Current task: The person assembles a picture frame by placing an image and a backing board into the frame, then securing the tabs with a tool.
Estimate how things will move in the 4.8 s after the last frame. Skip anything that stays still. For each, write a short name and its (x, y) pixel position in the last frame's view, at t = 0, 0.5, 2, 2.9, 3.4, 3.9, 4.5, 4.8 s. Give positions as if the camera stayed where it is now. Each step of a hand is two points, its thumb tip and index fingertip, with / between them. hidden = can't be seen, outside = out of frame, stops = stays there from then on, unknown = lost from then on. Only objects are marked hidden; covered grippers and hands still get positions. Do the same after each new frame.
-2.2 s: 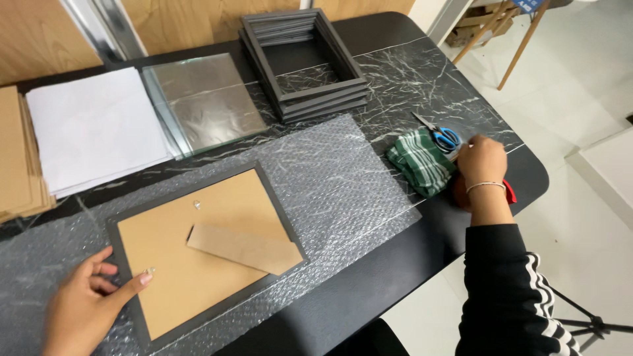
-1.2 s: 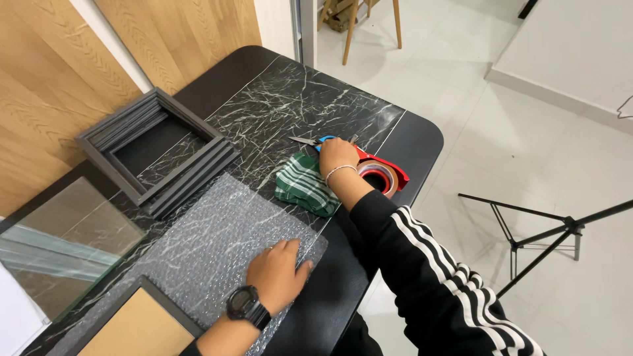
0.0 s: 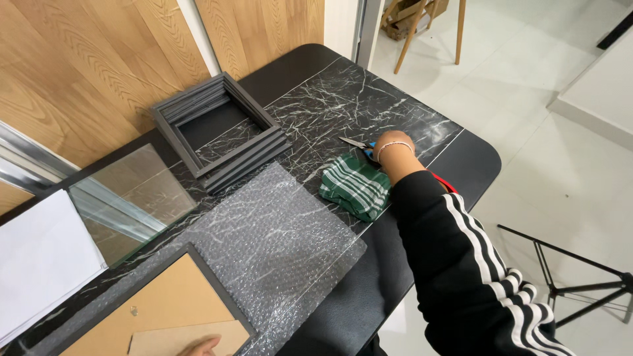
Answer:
craft knife with yellow-brown handle: hidden hidden (155, 287) (90, 334) outside outside outside outside
right hand: (375, 146)/(392, 136) (384, 151)/(393, 144) (160, 276)/(153, 277) (82, 320)/(83, 328) outside outside outside (72, 355)/outside

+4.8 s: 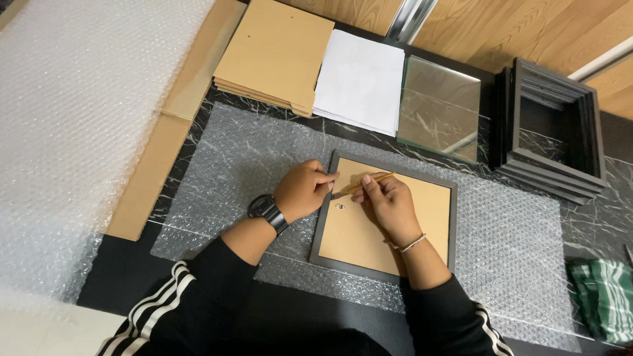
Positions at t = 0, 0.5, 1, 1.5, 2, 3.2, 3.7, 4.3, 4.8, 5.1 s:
craft knife with yellow-brown handle: (363, 185) (364, 184) (363, 185) (364, 185) (413, 169) (420, 156) (414, 155) (415, 178) (410, 185) (408, 188)
left hand: (330, 185)/(337, 177) (330, 185)/(337, 178) (331, 185)/(337, 177) (330, 184)/(336, 177) (332, 189)/(337, 176) (376, 179)/(384, 170) (375, 178)/(383, 165) (377, 179)/(382, 169) (376, 179)/(387, 167) (376, 178)/(389, 166)
right hand: (363, 175)/(353, 189) (368, 174)/(358, 183) (365, 175)/(357, 185) (368, 175)/(360, 184) (423, 161)/(413, 167) (424, 143)/(417, 158) (415, 141)/(413, 158) (404, 172)/(411, 172) (403, 178)/(407, 181) (401, 180)/(404, 183)

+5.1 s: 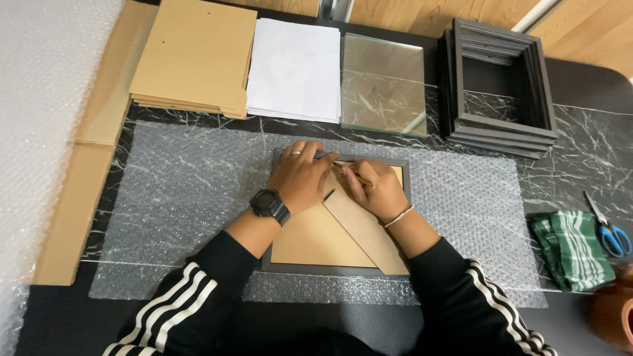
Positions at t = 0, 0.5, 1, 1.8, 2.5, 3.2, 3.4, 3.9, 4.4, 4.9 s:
craft knife with yellow-brown handle: (356, 176) (436, 176) (516, 205) (440, 195) (437, 219) (393, 291) (371, 302) (420, 329) (559, 230) (630, 244)
left hand: (324, 171)/(336, 156) (349, 201)/(360, 177) (384, 273)/(392, 238) (398, 263)/(406, 220) (400, 270)/(406, 225) (395, 279)/(396, 227) (394, 281)/(389, 231) (391, 284)/(385, 237) (380, 282)/(385, 237) (345, 278)/(355, 251)
right hand: (348, 170)/(352, 172) (435, 165)/(426, 172) (498, 196)/(496, 195) (430, 195)/(425, 196) (423, 222)/(420, 223) (380, 280)/(381, 280) (358, 291)/(365, 288) (405, 308)/(406, 306) (532, 229)/(566, 210) (612, 239)/(602, 225)

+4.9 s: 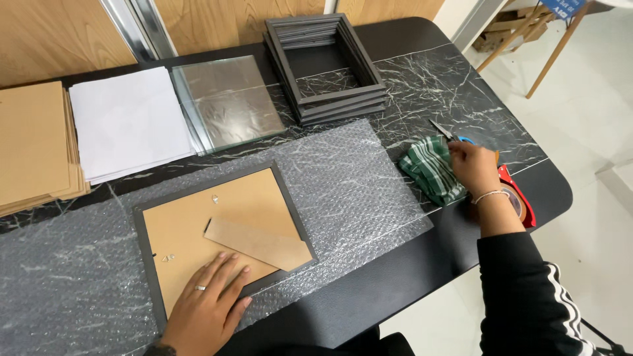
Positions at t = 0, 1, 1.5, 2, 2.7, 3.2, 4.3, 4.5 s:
craft knife with yellow-brown handle: (471, 149) (434, 164) (402, 171) (377, 183) (377, 178) (395, 146) stops
cut sheet of bubble wrap: (213, 249) (213, 249) (213, 249) (213, 249) (213, 249) (201, 264) (252, 236) (262, 227)
left hand: (250, 299)/(249, 268) (248, 298)/(247, 270) (222, 295)/(217, 272) (168, 277)/(137, 265) outside outside (208, 258)/(194, 238) (254, 248)/(242, 225)
right hand: (459, 151)/(450, 143) (420, 165)/(425, 164) (392, 169)/(398, 167) (371, 177)/(379, 182) (374, 175)/(383, 178) (396, 141)/(403, 149) (255, 197)/(261, 183) (232, 175)/(237, 170)

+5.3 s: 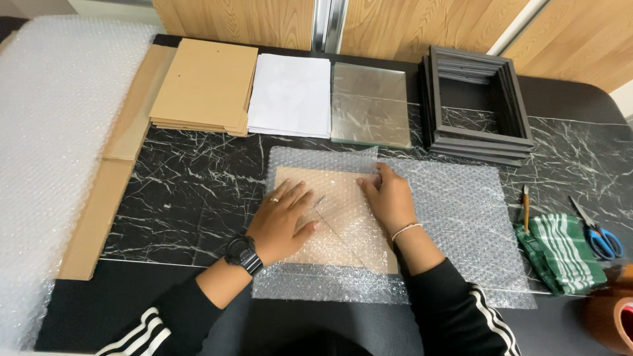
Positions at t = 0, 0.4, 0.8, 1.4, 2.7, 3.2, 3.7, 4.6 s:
cut sheet of bubble wrap: (366, 225) (370, 227) (371, 229) (378, 228) (325, 224) (328, 223) stops
left hand: (316, 224)/(314, 196) (320, 233)/(317, 196) (330, 226)/(334, 197) (357, 239)/(354, 202) (300, 192)/(323, 208) (312, 198)/(310, 200) (295, 205)/(289, 196) (280, 212)/(271, 185)
right hand: (362, 184)/(375, 169) (388, 187)/(409, 174) (483, 219)/(510, 227) (488, 216)/(507, 219) (304, 204)/(309, 187) (300, 218)/(300, 194) (352, 220)/(356, 197) (337, 230)/(344, 196)

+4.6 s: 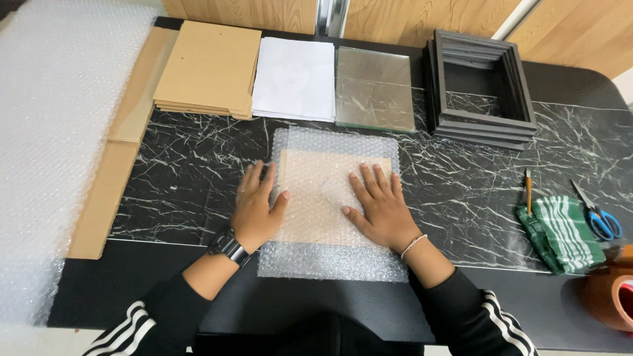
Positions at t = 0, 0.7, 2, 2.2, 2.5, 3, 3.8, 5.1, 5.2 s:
left hand: (286, 192)/(277, 166) (292, 202)/(267, 183) (302, 202)/(296, 189) (302, 200)/(295, 188) (303, 200)/(292, 190) (297, 196)/(266, 176) (288, 229)/(285, 219) (243, 214)/(243, 208) (198, 220)/(201, 220)
right hand: (342, 210)/(349, 177) (392, 184)/(406, 179) (427, 186)/(417, 185) (423, 189)/(418, 186) (409, 191)/(411, 185) (376, 203)/(393, 191) (287, 229)/(311, 202) (426, 182)/(431, 192) (393, 187)/(403, 197)

